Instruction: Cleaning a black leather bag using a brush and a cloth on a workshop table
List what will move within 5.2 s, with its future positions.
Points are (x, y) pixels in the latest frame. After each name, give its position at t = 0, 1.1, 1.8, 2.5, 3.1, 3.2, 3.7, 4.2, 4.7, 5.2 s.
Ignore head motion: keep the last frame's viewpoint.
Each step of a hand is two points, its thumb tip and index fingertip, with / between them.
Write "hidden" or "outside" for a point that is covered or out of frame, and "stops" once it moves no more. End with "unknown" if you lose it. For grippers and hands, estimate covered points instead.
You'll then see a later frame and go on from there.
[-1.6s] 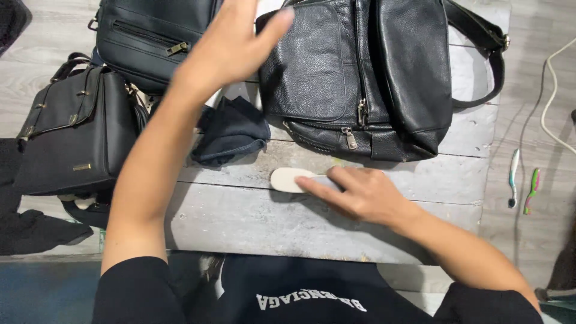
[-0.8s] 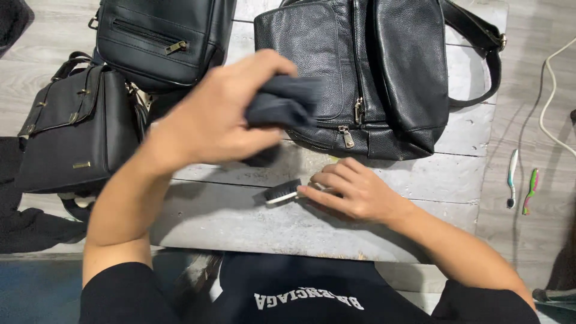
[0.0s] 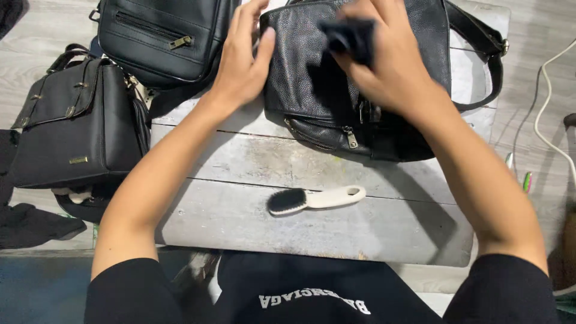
dark navy cloth: (349, 40) (266, 101) (274, 65) (283, 30) (293, 122) (308, 111) (315, 27) (300, 135) (236, 121) (216, 111)
black pebbled leather backpack: (358, 77) (352, 70) (356, 72) (358, 74) (357, 71) (357, 73) (360, 74) (366, 77) (366, 77) (372, 79)
left hand: (273, 33)/(272, 5) (271, 33)/(265, 8) (224, 8)/(266, 2) (221, 8)/(273, 0) (281, 40)/(271, 7) (282, 41)/(272, 9) (284, 40)/(273, 8) (316, 165)/(345, 79) (274, 125)/(273, 89) (376, 96)/(359, 69)
right hand: (336, 52)/(341, 21) (282, 104)/(255, 90) unknown

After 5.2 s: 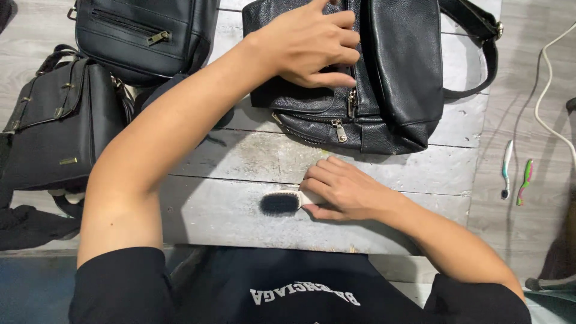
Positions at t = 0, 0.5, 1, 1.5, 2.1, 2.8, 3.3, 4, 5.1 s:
white brush with dark bristles: (306, 198) (310, 197) (341, 150) (345, 146) (396, 135) (345, 19) (287, 43) (294, 79) (337, 110)
left hand: (355, 86)/(338, 60) (343, 67)/(322, 58) (343, 59)/(323, 59) (217, 79)/(202, 73) (271, 34)/(259, 33) (256, 30)/(252, 53) (239, 4)/(256, 67) (246, 6)/(255, 68) (282, 61)/(255, 60)
right hand: (302, 207)/(308, 190) (307, 201)/(313, 187) (334, 154)/(348, 146) (335, 155)/(351, 145) (364, 136)/(371, 125) (336, 35)/outside (279, 65)/(272, 31) (286, 100)/(277, 66) (328, 131)/(323, 95)

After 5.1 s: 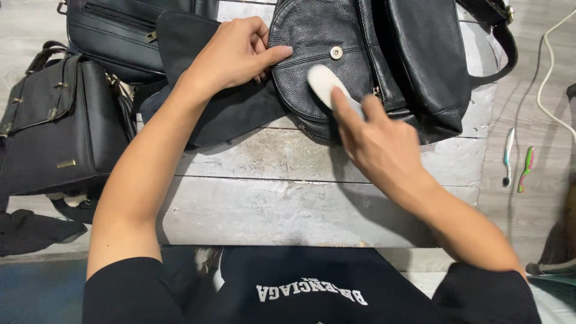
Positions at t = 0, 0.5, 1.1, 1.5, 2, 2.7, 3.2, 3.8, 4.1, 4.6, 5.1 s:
white brush with dark bristles: (347, 103) (375, 114) (378, 101) (357, 45) (336, 23) (339, 79) (360, 62) (364, 59) (362, 62) (364, 62) (357, 81)
left hand: (291, 54)/(262, 54) (291, 52)/(262, 51) (290, 52)/(262, 53) (290, 52)/(261, 54) (290, 52)/(261, 52) (289, 53)/(262, 52) (289, 41)/(261, 39) (286, 34)/(259, 38) stops
right hand: (340, 126)/(336, 88) (370, 129)/(372, 92) (364, 115)/(370, 78) (347, 56)/(353, 25) (330, 30)/(334, 2) (331, 91)/(328, 56) (350, 78)/(353, 42) (350, 79)/(354, 41) (350, 79)/(354, 40) (352, 78)/(355, 41) (348, 91)/(346, 57)

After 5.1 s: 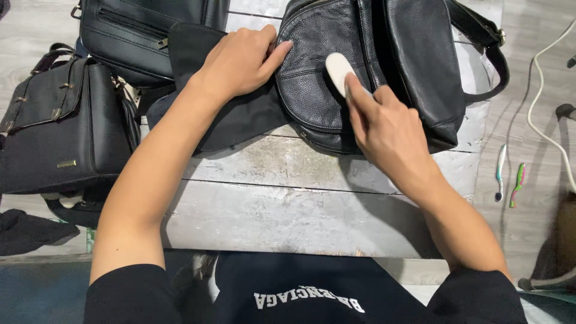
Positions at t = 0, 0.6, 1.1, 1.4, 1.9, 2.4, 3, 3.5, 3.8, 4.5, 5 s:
white brush with dark bristles: (358, 94) (366, 93) (373, 91) (372, 98) (359, 86) (309, 179) stops
dark navy cloth: (159, 110) (159, 110) (159, 110) (159, 110) (159, 110) (159, 110) (184, 130) (126, 86) (341, 99) (313, 23) (283, 87)
left hand: (290, 46)/(264, 51) (290, 46)/(265, 51) (291, 46)/(266, 50) (292, 46)/(266, 50) (292, 46)/(267, 50) (252, 35)/(235, 33) (196, 137)/(187, 94) (128, 117)/(81, 121) (328, 135)/(313, 83) (271, 44)/(277, 54) (258, 45)/(274, 55)
right hand: (349, 103)/(348, 71) (355, 105)/(355, 75) (365, 101)/(364, 78) (365, 103)/(360, 82) (353, 102)/(354, 73) (321, 191)/(296, 173) (316, 181)/(297, 173) (312, 200)/(309, 168) (368, 125)/(351, 79) (300, 18)/outside (273, 93)/(281, 74)

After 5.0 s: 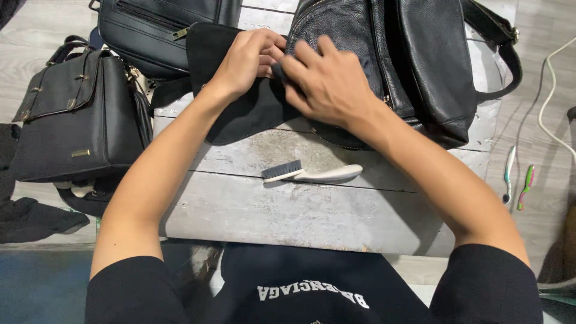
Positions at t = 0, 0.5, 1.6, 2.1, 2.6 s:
dark navy cloth: (292, 79) (343, 101) hidden (349, 95) (340, 44)
left hand: (269, 37)/(284, 48) (301, 53)/(285, 49) stops
right hand: (283, 84)/(292, 66) (331, 104)/(346, 100) unknown

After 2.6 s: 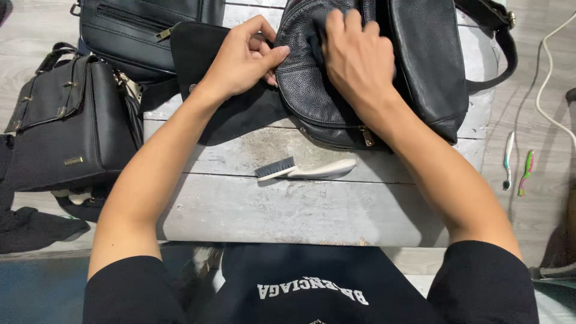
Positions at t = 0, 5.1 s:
dark navy cloth: (326, 38) (327, 63)
black pebbled leather backpack: (370, 67) (373, 81)
left hand: (288, 51)/(272, 45) (266, 60)/(270, 29)
right hand: (324, 34)/(339, 26) (383, 45)/(378, 19)

